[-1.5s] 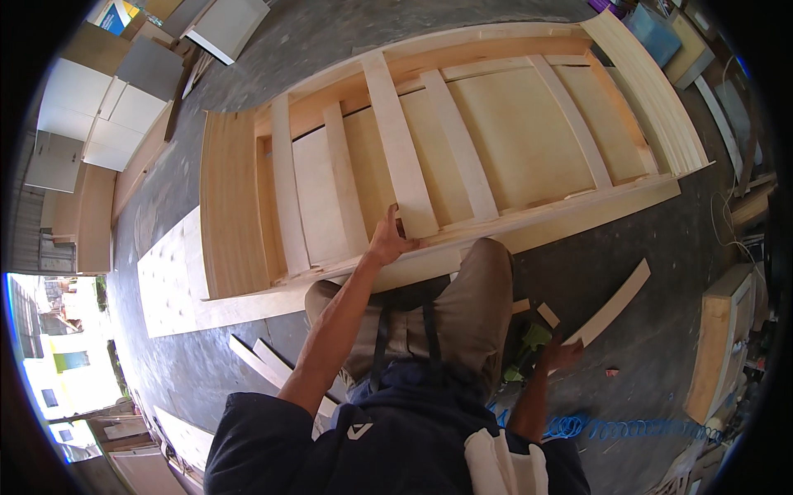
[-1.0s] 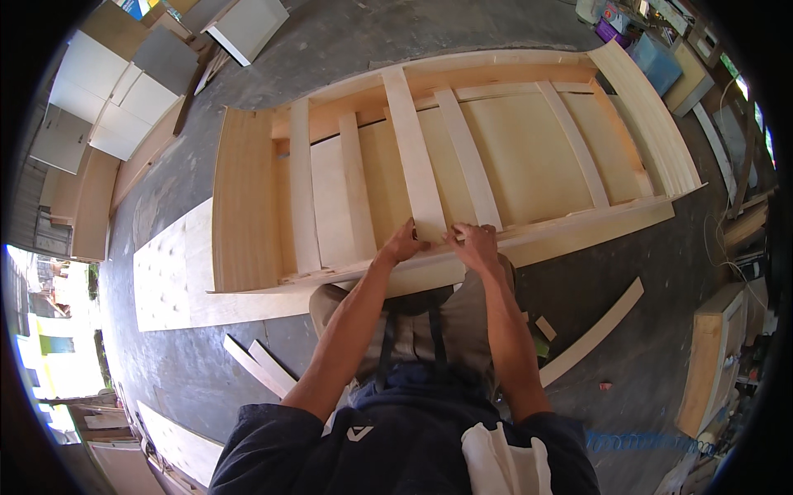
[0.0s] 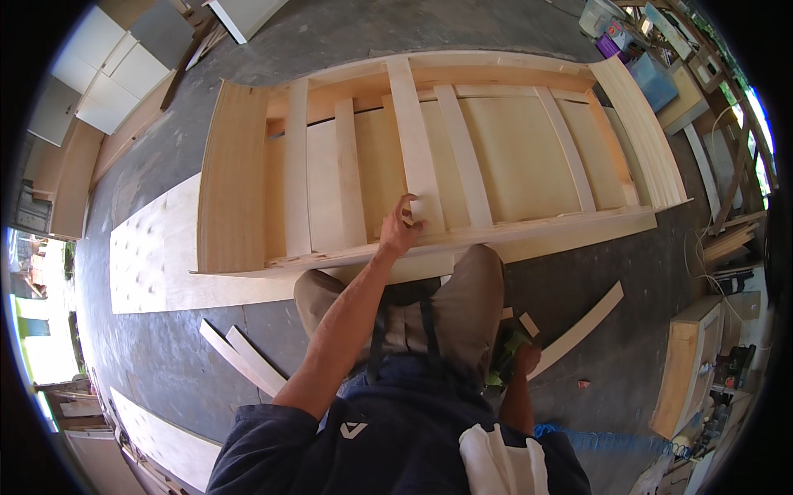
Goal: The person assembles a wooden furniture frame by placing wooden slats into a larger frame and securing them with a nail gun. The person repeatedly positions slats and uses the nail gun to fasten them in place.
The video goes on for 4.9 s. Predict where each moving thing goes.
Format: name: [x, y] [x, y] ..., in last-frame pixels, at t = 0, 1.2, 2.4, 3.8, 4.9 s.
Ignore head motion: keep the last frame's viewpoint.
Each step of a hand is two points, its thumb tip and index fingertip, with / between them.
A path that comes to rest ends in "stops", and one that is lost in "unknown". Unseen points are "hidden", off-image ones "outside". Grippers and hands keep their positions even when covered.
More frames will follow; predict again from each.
green pneumatic nail gun: [509, 355] [541, 288] [465, 247] [451, 248] [444, 247]
blue coiled air hose: [589, 439] [552, 424] [429, 365] [415, 362] [411, 361]
left hand: [425, 226]/[410, 197] [430, 220]/[417, 218] [431, 221]/[415, 224] stops
right hand: [522, 340]/[527, 345] [537, 305]/[536, 288] [469, 263]/[470, 255] [456, 265]/[457, 259] [452, 262]/[455, 262]

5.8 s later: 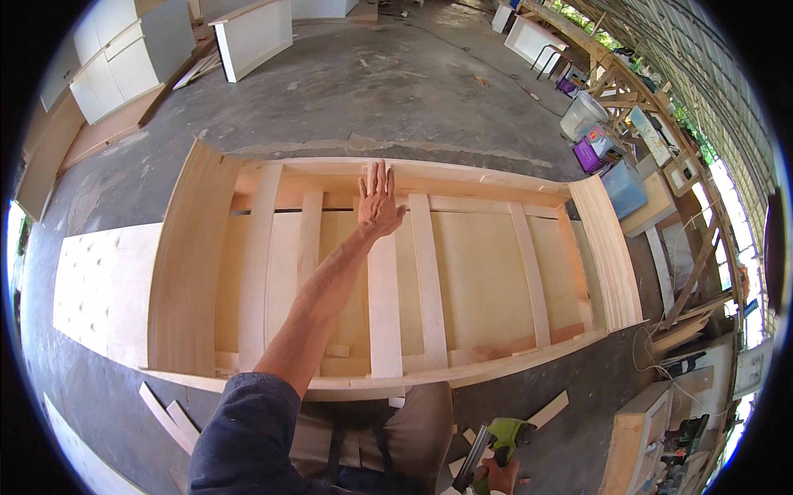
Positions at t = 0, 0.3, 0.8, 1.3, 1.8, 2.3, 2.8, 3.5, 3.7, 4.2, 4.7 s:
green pneumatic nail gun: [498, 448] [520, 410] [444, 173] [407, 163] [407, 166] [400, 166] [399, 165] [395, 166] [394, 166] [390, 165] [524, 330]
blue coiled air hose: hidden hidden [484, 289] [449, 267] [447, 266] [445, 260] [446, 260] [445, 261] [445, 260] [449, 272] [510, 397]
left hand: [400, 207]/[388, 172] [400, 225]/[389, 193] [397, 220]/[390, 192] [396, 224]/[390, 194] [397, 224]/[390, 194] [397, 224]/[389, 193] [397, 225]/[384, 192] [398, 226]/[382, 193] [399, 226]/[382, 194] [397, 226]/[381, 193] [400, 219]/[380, 194]
right hand: [484, 461]/[488, 457] [506, 427]/[510, 423] [439, 183]/[442, 180] [401, 165]/[405, 167] [402, 170]/[405, 174] [398, 169]/[401, 172] [396, 169]/[399, 173] [395, 169]/[398, 173] [392, 171]/[395, 171] [391, 168]/[395, 172] [510, 350]/[516, 344]

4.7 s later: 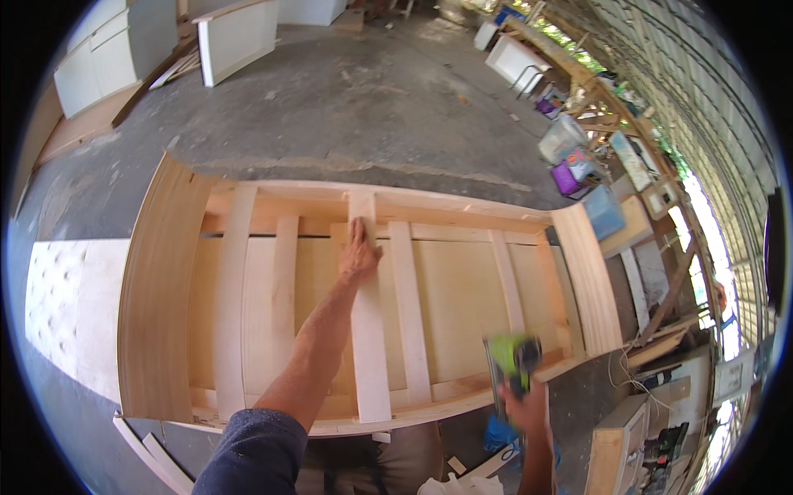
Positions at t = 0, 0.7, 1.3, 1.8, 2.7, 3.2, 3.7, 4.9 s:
green pneumatic nail gun: [512, 369] [468, 490] hidden hidden outside [524, 455] [522, 447] [524, 447]
pair of pale wooden slats: [155, 458] [155, 458] [155, 458] outside outside hidden [131, 452] [410, 327]
blue coiled air hose: [499, 433] hidden hidden outside outside outside hidden hidden
left hand: [378, 250]/[358, 222] [344, 418]/[348, 405] outside outside [213, 488]/[206, 492] outside [229, 484]/[199, 469] [419, 348]/[380, 336]
right hand: [498, 389]/[503, 382] outside outside/[481, 490] outside outside [512, 466]/[513, 470] [508, 452]/[509, 457] [532, 445]/[538, 445]

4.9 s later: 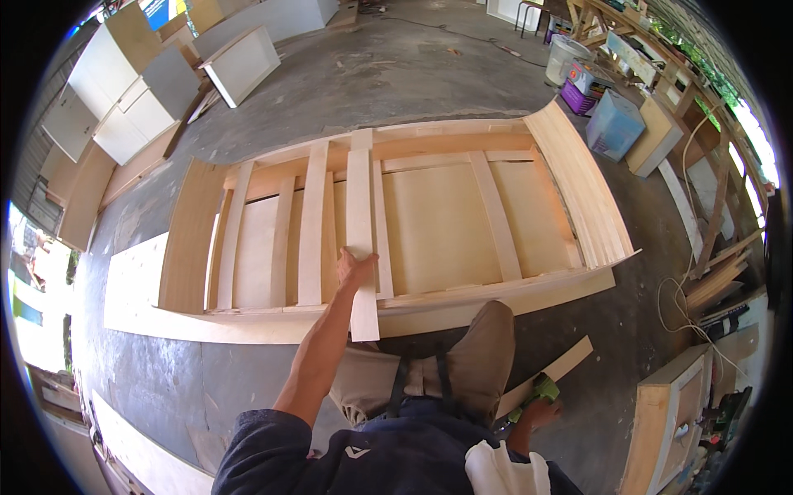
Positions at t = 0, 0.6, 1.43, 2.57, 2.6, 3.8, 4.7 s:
green pneumatic nail gun: [538, 396] [552, 393] [552, 393] [552, 393] [552, 393] [552, 393] [559, 404]
pair of pale wooden slats: [361, 233] [369, 225] [452, 201] stops
blue coiled air hose: hidden hidden hidden [637, 493] [637, 493] [637, 493] outside
left hand: [377, 255]/[348, 247] [392, 247]/[360, 246] [449, 287]/[445, 278] [461, 285]/[450, 288] [461, 286]/[450, 288] [461, 283]/[452, 278] [460, 283]/[454, 282]
right hand: [548, 395]/[557, 397] [396, 302]/[409, 281] [447, 243]/[473, 228] [475, 278]/[480, 280] [475, 278]/[479, 280] [550, 352]/[558, 355] [546, 407]/[547, 416]

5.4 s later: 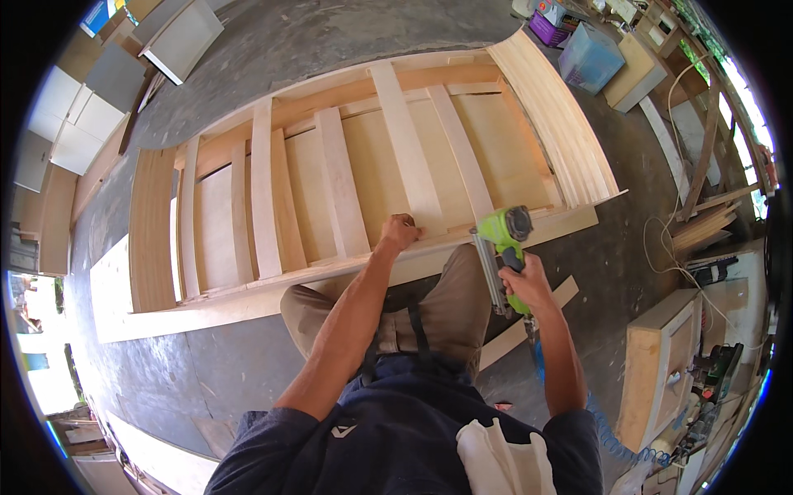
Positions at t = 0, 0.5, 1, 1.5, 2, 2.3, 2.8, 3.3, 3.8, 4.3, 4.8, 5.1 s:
green pneumatic nail gun: [503, 254] [463, 243] [456, 240] [454, 241] [452, 242] [455, 242] [451, 244] [448, 244] [444, 244] [491, 196] [494, 181] [488, 149]
blue coiled air hose: [582, 402] [529, 370] [528, 367] [527, 368] [525, 367] [527, 368] [524, 369] [524, 371] [525, 370] [570, 309] [574, 293] [575, 275]
left hand: [424, 231]/[413, 233] [425, 232]/[414, 234] [425, 232]/[415, 234] [425, 232]/[416, 234] [425, 231]/[416, 234] [425, 231]/[415, 234] [424, 231]/[415, 233] [425, 230]/[415, 233] [423, 232]/[414, 232] [401, 187]/[381, 173] [408, 105]/[392, 85] [410, 112]/[397, 92]
right hand: [500, 270]/[502, 261] [473, 257]/[475, 256] [473, 254]/[474, 253] [469, 256]/[470, 254] [469, 257]/[468, 254] [468, 257]/[469, 254] [463, 258]/[464, 254] [460, 257]/[461, 255] [456, 257]/[458, 257] [499, 239]/[510, 216] [494, 248]/[509, 217] [506, 226]/[514, 212]

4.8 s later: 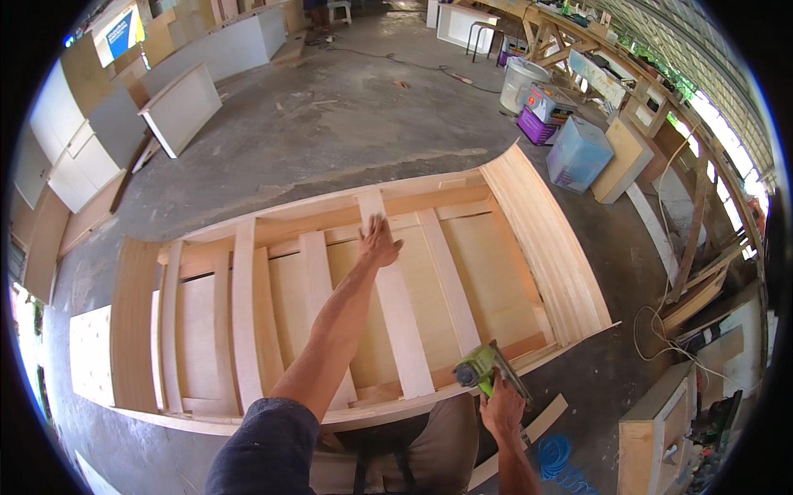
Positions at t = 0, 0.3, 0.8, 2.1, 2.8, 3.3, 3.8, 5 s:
green pneumatic nail gun: [487, 371] [502, 358] [458, 289] [397, 186] [399, 190] [394, 189] stops
blue coiled air hose: [556, 460] [564, 440] [526, 397] [500, 368] [498, 362] stops
left hand: [400, 243]/[384, 218] [402, 249]/[389, 225] [380, 214]/[373, 196] [384, 203]/[373, 189] stops
right hand: [484, 398]/[500, 368] [496, 382]/[505, 366] [455, 315]/[463, 299] [396, 193]/[400, 196] [398, 195]/[403, 199] [395, 193]/[401, 196] [394, 192]/[398, 191] [391, 191]/[397, 190]

